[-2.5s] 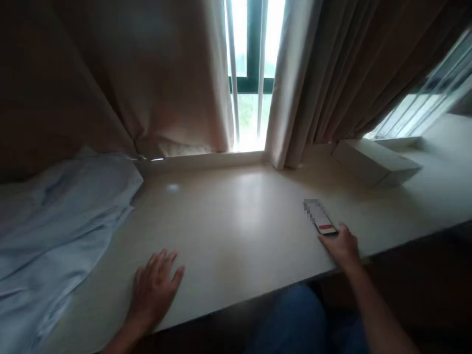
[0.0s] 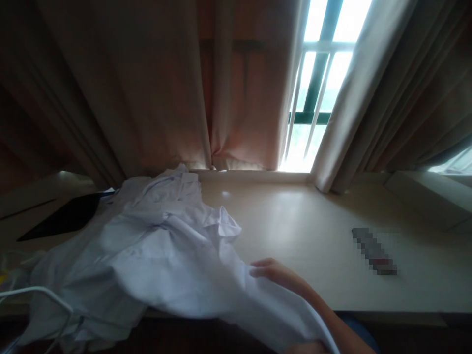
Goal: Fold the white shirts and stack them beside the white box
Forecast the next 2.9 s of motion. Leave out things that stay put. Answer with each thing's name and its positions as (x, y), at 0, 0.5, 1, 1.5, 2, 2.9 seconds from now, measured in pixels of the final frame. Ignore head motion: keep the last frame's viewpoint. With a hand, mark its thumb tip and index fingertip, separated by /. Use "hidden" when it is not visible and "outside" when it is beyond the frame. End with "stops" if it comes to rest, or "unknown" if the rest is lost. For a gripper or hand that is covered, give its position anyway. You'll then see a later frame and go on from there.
white long-sleeved shirt: (188, 270) (207, 268) (236, 279) (262, 266) (264, 257) (275, 261)
right hand: (253, 274)/(251, 277) (294, 266)/(295, 266) (341, 276)/(339, 275) (360, 217)/(355, 214) (332, 225)/(336, 214) (370, 236)/(367, 236)

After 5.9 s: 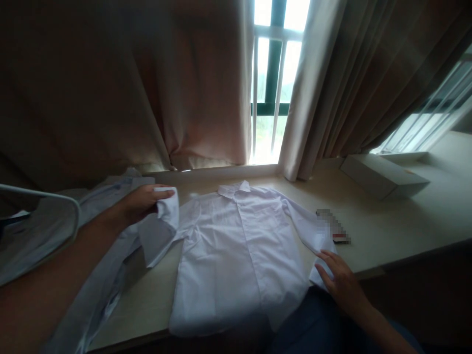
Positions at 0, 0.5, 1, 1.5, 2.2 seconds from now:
left hand: (175, 195)/(175, 194) (246, 202)/(243, 204) (224, 211)/(224, 206) (180, 218)/(175, 220) (207, 217)/(205, 208)
right hand: (319, 267)/(316, 255) (322, 271)/(318, 259) (307, 274)/(303, 264) (246, 218)/(251, 213) (283, 196)/(286, 196)

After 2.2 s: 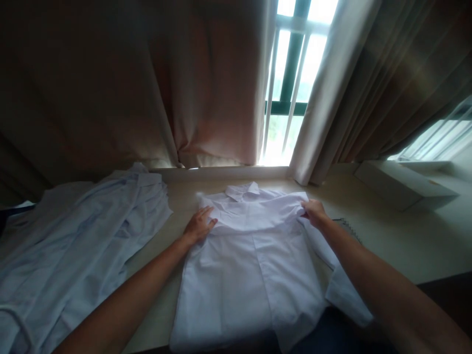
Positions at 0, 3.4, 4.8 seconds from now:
white long-sleeved shirt: (249, 265) (242, 257) (237, 268)
left hand: (214, 219)/(212, 209) (217, 200)/(212, 199) (190, 239)/(180, 240)
right hand: (298, 202)/(300, 202) (321, 158)/(322, 155) (295, 248)/(302, 249)

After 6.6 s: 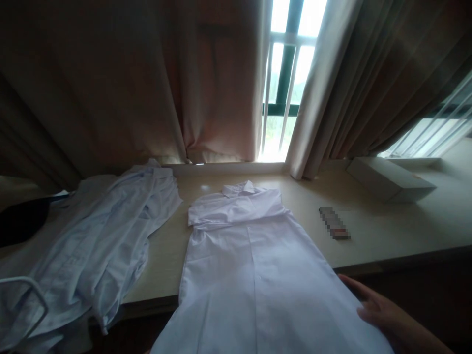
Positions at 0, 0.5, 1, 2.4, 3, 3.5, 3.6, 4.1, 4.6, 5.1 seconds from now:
white long-sleeved shirt: (252, 270) (247, 258) (242, 244) (239, 216) (240, 215) (238, 221) (238, 220) (240, 220) (248, 220) (248, 220)

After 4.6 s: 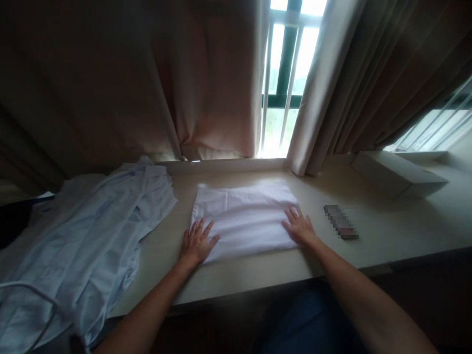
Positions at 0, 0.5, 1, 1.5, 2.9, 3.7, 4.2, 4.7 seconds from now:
white long-sleeved shirt: (245, 219) (245, 219) (245, 219) (245, 219) (245, 219) (250, 222) (250, 225) (250, 242)
pile of white shirts: (88, 241) (88, 241) (88, 241) (88, 241) (87, 223) (63, 240) stops
left hand: (217, 237)/(212, 223) (222, 235)/(216, 222) (222, 244)/(217, 223) (219, 238)/(214, 226) (127, 219)/(120, 215) (223, 209)/(216, 200) (221, 248)/(221, 229) (206, 304)/(207, 267)

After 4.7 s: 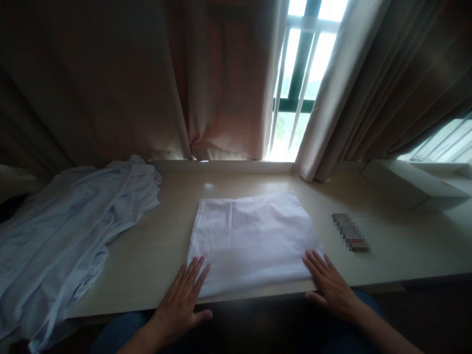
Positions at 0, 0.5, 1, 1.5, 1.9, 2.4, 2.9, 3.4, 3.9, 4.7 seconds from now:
white long-sleeved shirt: (254, 246) (252, 262) (255, 238) (252, 218) (252, 217) (252, 216) (253, 227) (254, 240) (256, 242) (253, 238)
left hand: (208, 308)/(211, 269) (174, 309)/(205, 293) (171, 258)/(189, 247) unknown
right hand: (309, 294)/(303, 261) (332, 292)/(311, 284) (340, 244)/(327, 237) (326, 164)/(323, 170) (289, 186)/(290, 185) (293, 184)/(293, 184) (311, 219)/(303, 220) (317, 239)/(310, 238) (318, 250)/(307, 247) (256, 230)/(256, 217)

